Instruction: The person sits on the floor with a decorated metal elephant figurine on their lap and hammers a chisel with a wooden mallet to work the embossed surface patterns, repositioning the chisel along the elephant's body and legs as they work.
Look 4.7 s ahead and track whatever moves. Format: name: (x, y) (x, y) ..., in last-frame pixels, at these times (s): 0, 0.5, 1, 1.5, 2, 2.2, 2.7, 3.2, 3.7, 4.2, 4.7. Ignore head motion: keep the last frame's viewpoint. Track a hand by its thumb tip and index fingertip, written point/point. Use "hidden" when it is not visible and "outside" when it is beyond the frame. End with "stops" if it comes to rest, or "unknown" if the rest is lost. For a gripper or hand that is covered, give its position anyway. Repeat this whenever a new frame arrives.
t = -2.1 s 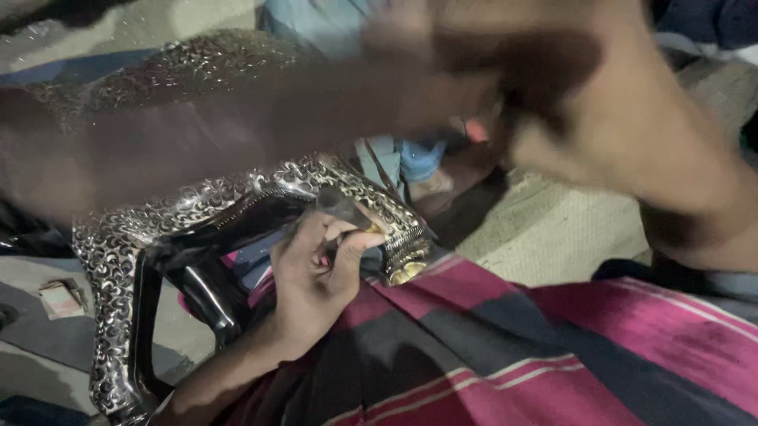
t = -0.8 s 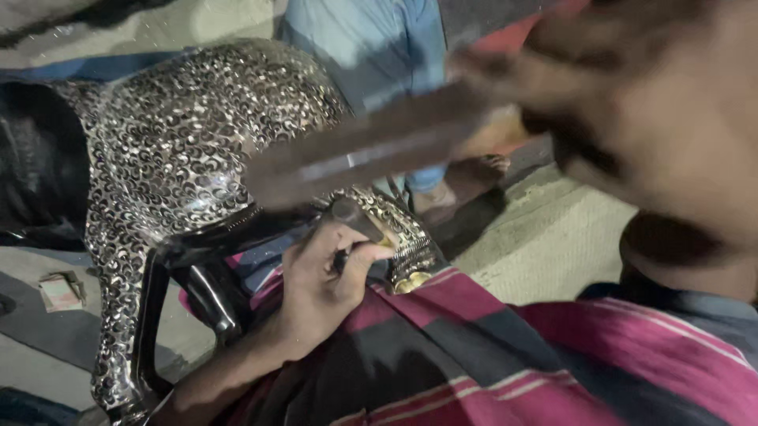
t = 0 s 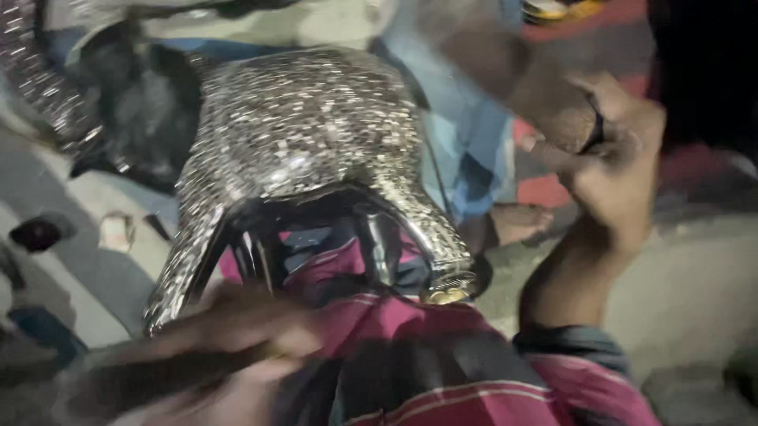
engraved metal elephant figurine: (284, 136) (270, 114) (262, 119) (255, 121) stops
dark wooden mallet stick: (515, 77) (593, 86) (612, 86) (449, 56) (575, 48) (590, 34) (466, 75) (474, 114) (580, 52) (623, 99) (616, 94)
small metal chisel: (178, 373) (316, 128) (356, 153) (358, 142) (354, 155) (358, 150) (361, 151) (363, 157) (365, 162) (370, 179) (371, 180)
left hand: (285, 349)/(290, 344) (319, 174)/(305, 129) (337, 182)/(345, 138) (345, 174)/(348, 133) (336, 184)/(330, 159) (336, 182)/(336, 153) (329, 181)/(337, 151) (335, 185)/(328, 173) (321, 187)/(342, 156) (331, 195)/(349, 170) (319, 198)/(348, 156)
right hand: (517, 145)/(553, 87) (497, 106)/(536, 79) (504, 110)/(546, 96) (492, 107)/(513, 68) (492, 153)/(497, 104) (485, 141)/(498, 104) (473, 129)/(485, 80) (494, 163)/(510, 112) (493, 138)/(517, 100) (491, 158)/(511, 110) (495, 134)/(535, 94)

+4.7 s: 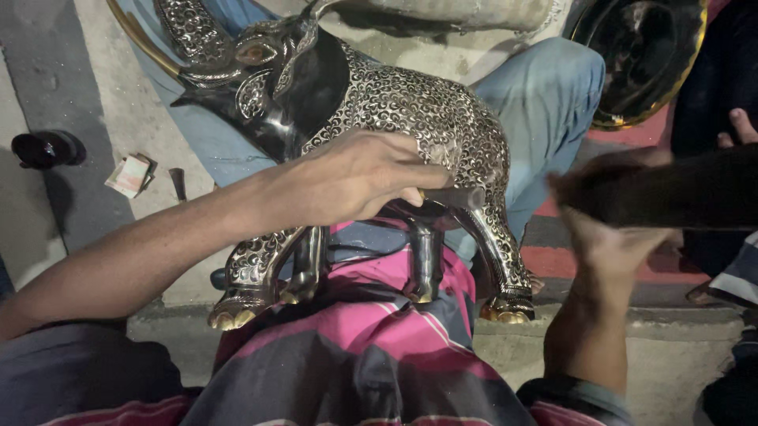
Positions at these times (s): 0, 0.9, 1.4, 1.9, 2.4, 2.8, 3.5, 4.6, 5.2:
dark wooden mallet stick: (673, 189) (574, 193) (536, 194) (624, 212) (662, 211) (577, 203) (630, 198) (671, 214) (568, 202)
small metal chisel: (454, 198) (443, 206) (433, 200) (453, 208) (450, 205) (449, 206) (448, 211) (447, 200) (442, 201)
left hand: (397, 200)/(441, 171) (382, 210)/(427, 187) (399, 196)/(444, 179) (387, 203)/(425, 186) (391, 201)/(437, 180) (389, 208)/(416, 188) (396, 199)/(407, 194) (386, 191)/(431, 177) (385, 190)/(419, 178)
right hand: (561, 193)/(603, 171) (552, 198)/(584, 181) (552, 208)/(571, 191) (556, 215)/(589, 197) (553, 200)/(594, 186) (556, 206)/(590, 160) (586, 186)/(607, 151) (548, 210)/(583, 191) (550, 198)/(576, 181)

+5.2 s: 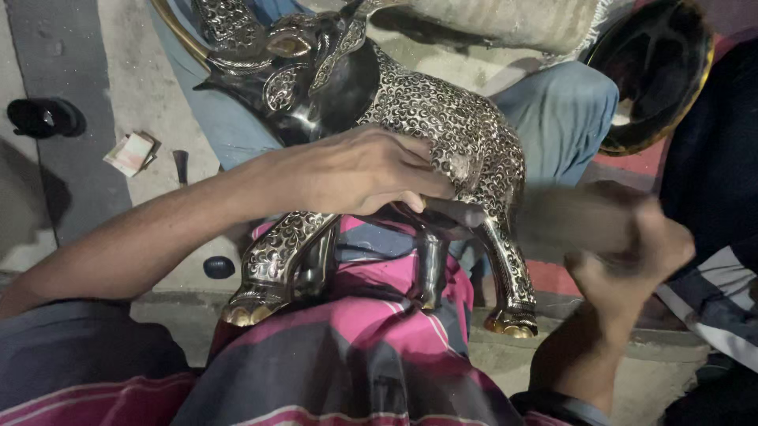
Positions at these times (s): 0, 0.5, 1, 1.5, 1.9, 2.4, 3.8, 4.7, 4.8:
dark wooden mallet stick: (574, 222) (516, 204) (667, 228) (668, 235) (534, 205) (517, 208) (469, 225) (661, 237) (668, 215)
small metal chisel: (455, 211) (434, 212) (454, 208) (454, 209) (433, 204) hidden (369, 214) (473, 207) (477, 208)
left hand: (399, 195)/(435, 186) (401, 205)/(442, 189) (403, 195)/(449, 186) (410, 202)/(420, 189) (404, 202)/(417, 189) (412, 208)/(420, 188) (369, 212)/(405, 210) (393, 186)/(463, 187) (410, 190)/(467, 182)
right hand: (557, 217)/(584, 203) (551, 237)/(568, 203) (570, 215)/(621, 199) (578, 212)/(632, 199) (561, 236)/(599, 199) (561, 227)/(595, 197) (551, 240)/(571, 220) (602, 238)/(654, 202) (619, 241)/(666, 208)

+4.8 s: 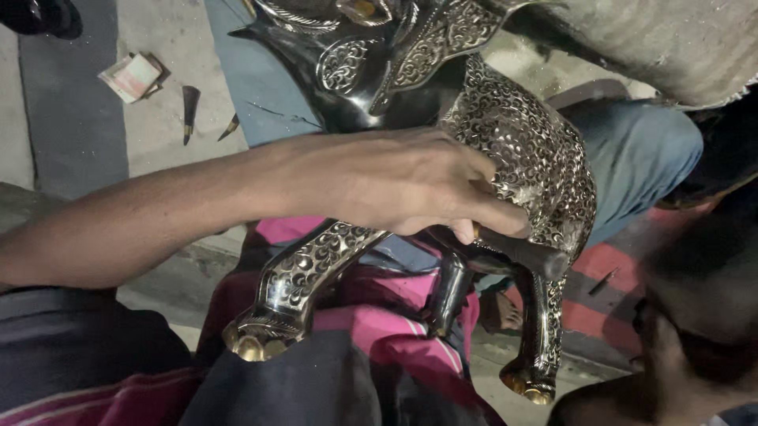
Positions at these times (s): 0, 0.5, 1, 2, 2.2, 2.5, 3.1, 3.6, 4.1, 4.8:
dark wooden mallet stick: (708, 296) (742, 330) (755, 350) outside outside outside outside (641, 312) (753, 321) (719, 277)
small metal chisel: (523, 252) (518, 254) (527, 265) (510, 255) (512, 257) (521, 251) (519, 247) (504, 253) (514, 245) (511, 220)
left hand: (451, 207)/(521, 220) (451, 204)/(518, 234) (470, 202)/(524, 235) (455, 218)/(524, 231) (483, 229)/(483, 228) (504, 224)/(487, 227) (491, 225)/(491, 228) (499, 233)/(435, 226) (455, 212)/(511, 222) (412, 184)/(499, 187)
right hand: (645, 306)/(708, 287) (658, 327)/(710, 298) (648, 309)/(716, 283) (647, 341)/outside (654, 310)/(716, 300) (657, 313)/outside (687, 298)/(738, 295) (667, 295)/outside (659, 300)/outside (616, 281)/(693, 272)

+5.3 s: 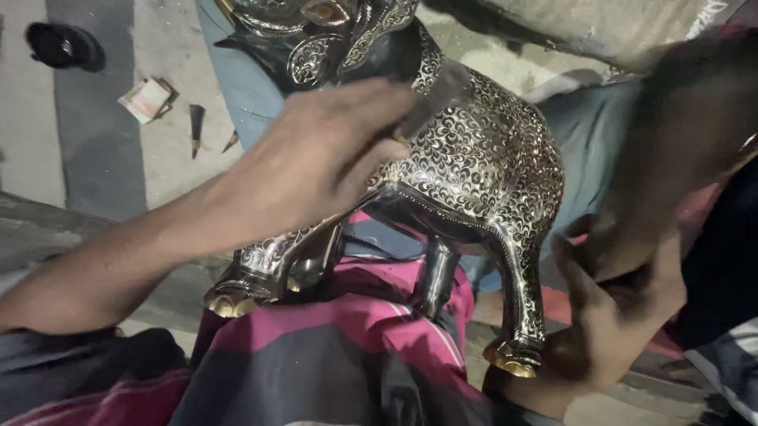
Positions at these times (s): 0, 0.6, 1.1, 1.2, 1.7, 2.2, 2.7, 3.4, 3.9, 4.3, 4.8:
engraved metal elephant figurine: (432, 142) (441, 127) stops
dark wooden mallet stick: (669, 154) (577, 134) (504, 138) (545, 142) (479, 139) (543, 147) (498, 147) (512, 152) (494, 145) (480, 149) (580, 161)
small metal chisel: (429, 104) (449, 147) (446, 157) (448, 154) (435, 164) (444, 157) (444, 163) (440, 159) (443, 163) (434, 161) (442, 156)
left hand: (401, 151)/(414, 122) (402, 175)/(430, 133) (399, 182)/(429, 148) (398, 183)/(427, 148) (382, 182)/(422, 152) (365, 185)/(418, 145) (380, 186)/(412, 154) (372, 193)/(412, 155) stops
right hand: (551, 242)/(599, 217) (498, 226)/(560, 175) (498, 230)/(582, 159) (497, 231)/(584, 161) (513, 239)/(586, 189) (507, 239)/(577, 207) (506, 242)/(556, 217) (497, 243)/(563, 193) (509, 237)/(576, 181) (499, 248)/(555, 185) (503, 252)/(553, 198)

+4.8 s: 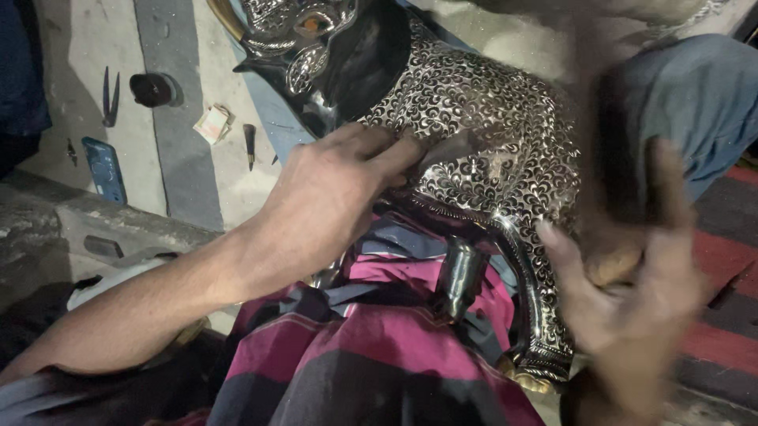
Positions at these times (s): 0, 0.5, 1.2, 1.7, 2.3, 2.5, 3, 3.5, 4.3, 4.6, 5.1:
dark wooden mallet stick: (622, 142) (627, 144) (629, 131) (614, 125) (559, 130) (586, 130) (475, 152) (499, 146) (584, 119) (692, 145) (562, 107)
small metal chisel: (448, 150) (444, 168) (447, 165) (446, 162) (444, 163) (446, 164) (430, 179) (437, 174) (364, 102) (426, 149) (430, 152)
left hand: (377, 197)/(414, 154) (357, 203)/(410, 155) (357, 202)/(410, 152) (361, 204)/(413, 154) (358, 200)/(408, 154) (361, 202)/(411, 154) (357, 204)/(404, 167) (363, 204)/(407, 166) (370, 166)/(364, 129) (390, 186)/(402, 154) (383, 186)/(406, 148)
right hand: (536, 252)/(584, 189) (523, 245)/(550, 215) (528, 238)/(569, 213) (548, 227)/(654, 168) (554, 238)/(666, 175) (534, 253)/(593, 184) (546, 256)/(585, 207) (544, 252)/(613, 204) (556, 234)/(635, 184) (554, 240)/(605, 216) (520, 226)/(573, 201)

